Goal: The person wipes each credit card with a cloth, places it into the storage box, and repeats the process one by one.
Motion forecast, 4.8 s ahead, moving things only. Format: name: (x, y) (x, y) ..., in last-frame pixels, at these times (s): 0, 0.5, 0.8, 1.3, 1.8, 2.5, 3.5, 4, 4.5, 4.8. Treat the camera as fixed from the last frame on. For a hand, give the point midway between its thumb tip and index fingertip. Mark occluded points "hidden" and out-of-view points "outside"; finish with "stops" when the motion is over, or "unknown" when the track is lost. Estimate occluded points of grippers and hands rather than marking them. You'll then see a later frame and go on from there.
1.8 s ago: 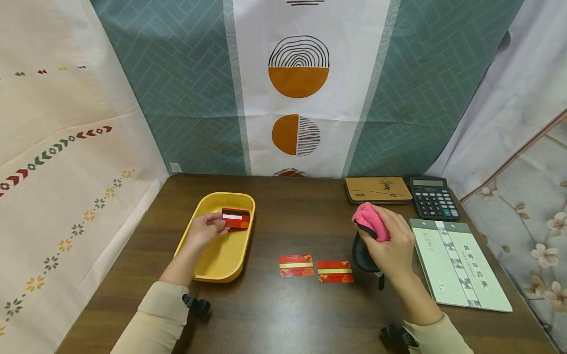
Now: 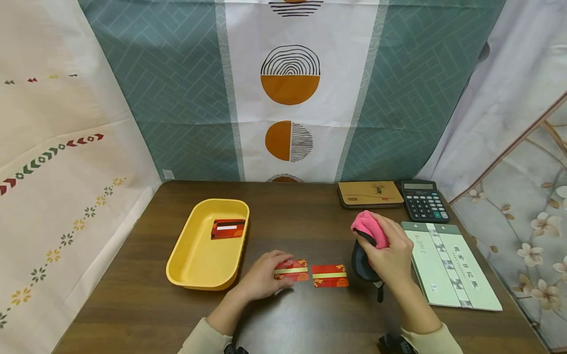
red credit card: (291, 270) (291, 273) (288, 274) (298, 246) (310, 232) stops
pink and dark gray cloth: (368, 235) (363, 237) (362, 239) (346, 238) (329, 233) (328, 238) (330, 242) (340, 234) (336, 232) (332, 232)
left hand: (291, 270) (284, 275) (283, 275) (289, 243) (302, 227) stops
right hand: (361, 224) (355, 228) (353, 230) (338, 231) (321, 226) (314, 240) (318, 241) (329, 227) (327, 225) (324, 223)

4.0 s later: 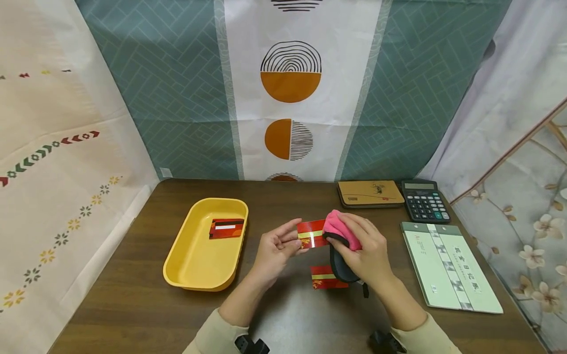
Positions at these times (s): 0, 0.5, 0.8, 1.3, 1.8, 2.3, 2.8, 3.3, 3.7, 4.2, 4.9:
red credit card: (315, 234) (315, 234) (312, 232) (310, 235) (318, 230) (314, 233) (316, 234) (318, 232) (325, 229) (309, 240) (300, 235)
pink and dark gray cloth: (340, 236) (336, 234) (333, 234) (330, 237) (341, 230) (343, 234) (342, 235) (323, 247) (320, 245) (354, 236) (354, 241)
left hand: (301, 232) (305, 232) (304, 230) (303, 232) (305, 228) (299, 232) (300, 232) (301, 236) (303, 238) (290, 235) (283, 235)
right hand: (329, 228) (327, 226) (324, 224) (317, 233) (325, 225) (325, 233) (320, 235) (308, 247) (304, 247) (340, 230) (343, 232)

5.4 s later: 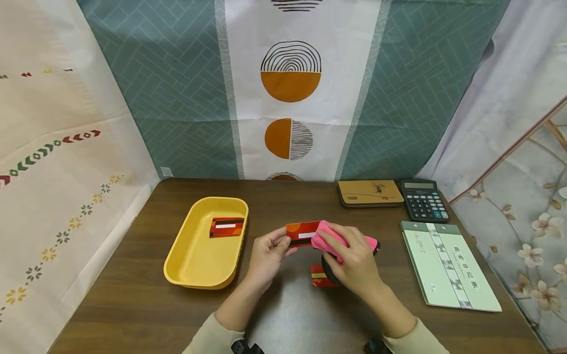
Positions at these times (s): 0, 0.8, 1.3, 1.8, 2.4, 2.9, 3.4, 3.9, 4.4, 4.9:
red credit card: (307, 234) (303, 236) (314, 233) (320, 227) (308, 237) (306, 235) (266, 223) (221, 216) (225, 231) (226, 233)
pink and dark gray cloth: (333, 242) (327, 240) (336, 237) (324, 246) (328, 234) (342, 235) (356, 231) (358, 231) (358, 232) (363, 232)
left hand: (290, 234) (303, 238) (301, 235) (304, 237) (303, 239) (287, 231) (247, 218) (207, 211) (210, 222) (224, 218)
right hand: (317, 242) (308, 246) (319, 241) (316, 240) (315, 231) (330, 229) (347, 223) (352, 222) (351, 224) (356, 225)

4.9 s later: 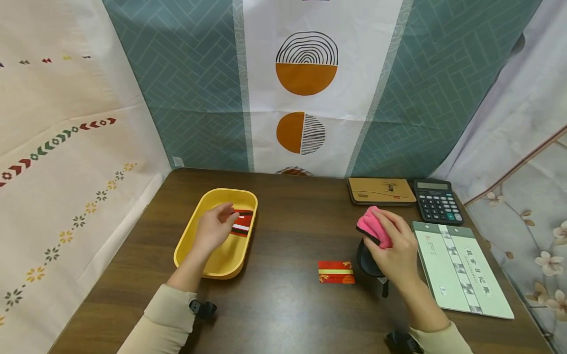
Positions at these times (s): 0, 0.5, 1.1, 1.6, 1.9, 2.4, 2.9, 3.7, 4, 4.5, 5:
red credit card: (336, 271) (336, 271) (336, 271) (340, 275) (333, 278) (326, 276) (315, 265) (326, 239) (320, 237) (322, 234) (329, 241)
pink and dark gray cloth: (374, 231) (377, 231) (382, 232) (387, 235) (385, 237) (383, 237) (377, 237) (344, 238) (337, 239) (336, 239) (349, 234)
left hand: (233, 210) (284, 231) (318, 257) (329, 273) (320, 275) (316, 271) (308, 259) (317, 229) stops
right hand: (367, 223) (372, 223) (376, 223) (381, 224) (380, 227) (378, 227) (370, 228) (338, 233) (327, 235) (325, 232) (335, 229)

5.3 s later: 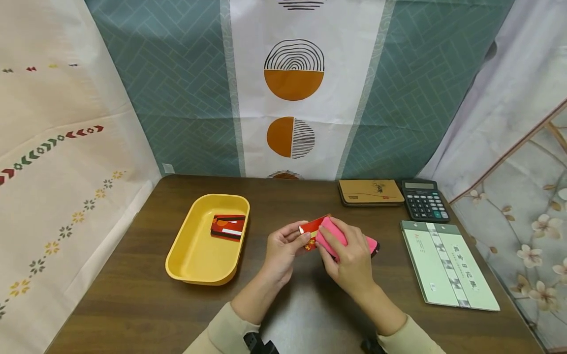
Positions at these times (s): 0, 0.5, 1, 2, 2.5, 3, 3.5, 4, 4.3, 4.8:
red credit card: (315, 232) (315, 234) (306, 235) (308, 240) (322, 227) (321, 232) (314, 241) (305, 233) stops
pink and dark gray cloth: (336, 238) (336, 234) (325, 247) (332, 243) (325, 248) (331, 246) (337, 243) (357, 241) stops
left hand: (309, 229) (305, 232) (302, 236) (305, 237) (304, 233) (303, 234) (300, 237) (288, 229) (289, 232) (286, 233)

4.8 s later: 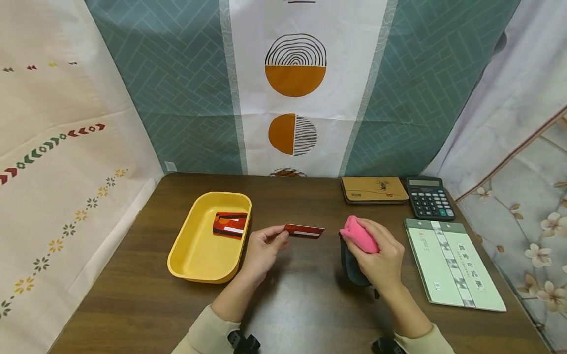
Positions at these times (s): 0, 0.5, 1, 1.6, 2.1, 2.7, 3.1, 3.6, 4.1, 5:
red credit card: (304, 231) (310, 229) (311, 233) (321, 223) (318, 220) (315, 219) (309, 222) (292, 220) (253, 204) (231, 221)
pink and dark gray cloth: (358, 239) (342, 240) (336, 236) (327, 242) (332, 238) (335, 231) (330, 231) (351, 228) stops
left hand: (287, 231) (294, 232) (306, 236) (306, 232) (302, 225) (303, 223) (306, 227) (275, 220) (235, 205) (215, 220)
right hand: (349, 231) (331, 233) (317, 237) (310, 239) (319, 231) (320, 223) (317, 221) (342, 215) (349, 215) (347, 217)

